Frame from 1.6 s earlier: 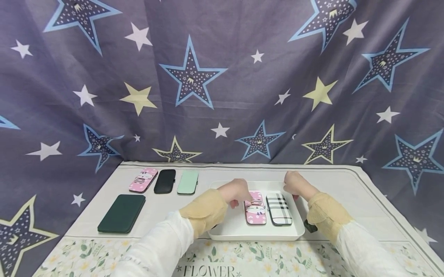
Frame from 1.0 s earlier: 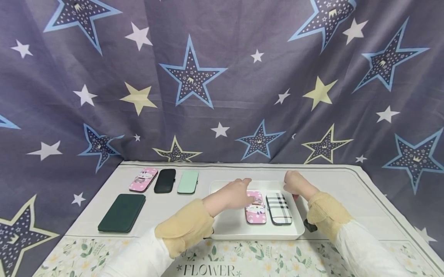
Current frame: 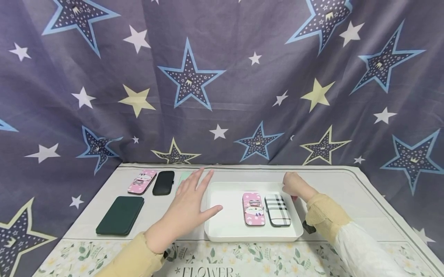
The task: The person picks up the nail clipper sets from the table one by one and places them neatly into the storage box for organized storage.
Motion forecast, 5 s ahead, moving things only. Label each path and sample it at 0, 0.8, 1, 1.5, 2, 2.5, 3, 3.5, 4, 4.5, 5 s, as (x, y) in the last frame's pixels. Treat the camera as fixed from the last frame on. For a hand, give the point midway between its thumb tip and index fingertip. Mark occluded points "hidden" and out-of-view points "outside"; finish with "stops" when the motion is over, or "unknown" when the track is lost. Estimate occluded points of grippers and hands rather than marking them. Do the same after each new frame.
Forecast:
left hand: (212, 186) (162, 184) (154, 183) (139, 182) (128, 183) (121, 191) (118, 197) (119, 201) (121, 202) (120, 202) (117, 202)

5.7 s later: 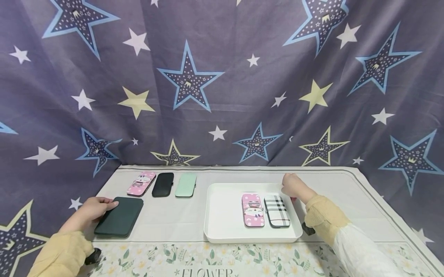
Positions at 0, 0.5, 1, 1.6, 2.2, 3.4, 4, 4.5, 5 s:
large dark green nail clipper case: (119, 216) (120, 214) (125, 203) (137, 197) (151, 191) (194, 186) (215, 191) (225, 197) (228, 201)
left hand: (113, 202) (112, 200) (115, 192) (126, 187) (137, 181) (182, 176) (202, 180) (211, 183) (215, 186)

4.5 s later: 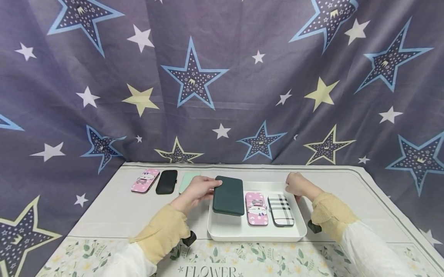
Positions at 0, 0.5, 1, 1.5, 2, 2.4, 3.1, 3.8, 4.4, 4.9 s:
large dark green nail clipper case: (228, 195) (231, 199) (232, 203) (232, 204) (230, 206) (232, 210) stops
left hand: (215, 182) (218, 184) (219, 188) (220, 187) (218, 191) (219, 191) (227, 199) (224, 192) (205, 162) (197, 157)

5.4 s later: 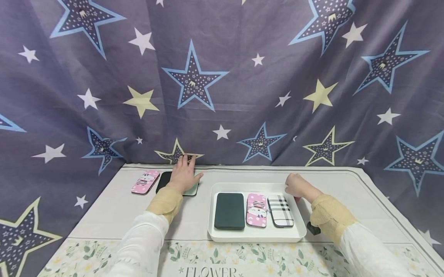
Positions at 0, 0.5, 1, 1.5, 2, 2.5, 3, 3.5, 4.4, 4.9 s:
mint green nail clipper case: (193, 189) (193, 189) (193, 186) (194, 184) (192, 183) (191, 183) (192, 184) (193, 179) (207, 170) (215, 173)
left hand: (193, 164) (187, 173) (188, 175) (190, 177) (185, 172) (183, 173) (185, 174) (185, 170) (200, 160) (208, 161)

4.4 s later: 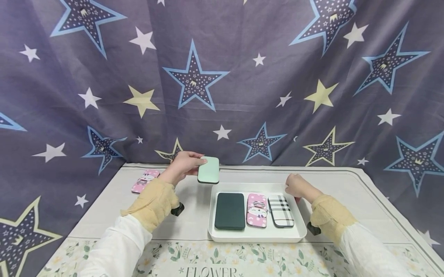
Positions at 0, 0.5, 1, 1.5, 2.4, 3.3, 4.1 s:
mint green nail clipper case: (209, 170) (218, 172) (233, 173) (249, 174) (271, 188) (281, 202) (285, 208)
left hand: (201, 159) (209, 161) (222, 162) (238, 163) (258, 176) (268, 190) (273, 197)

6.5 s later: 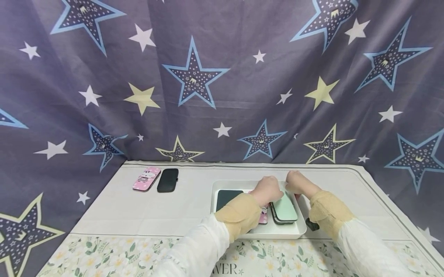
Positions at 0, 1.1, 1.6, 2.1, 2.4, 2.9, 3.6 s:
left hand: (271, 192) (269, 177) unknown

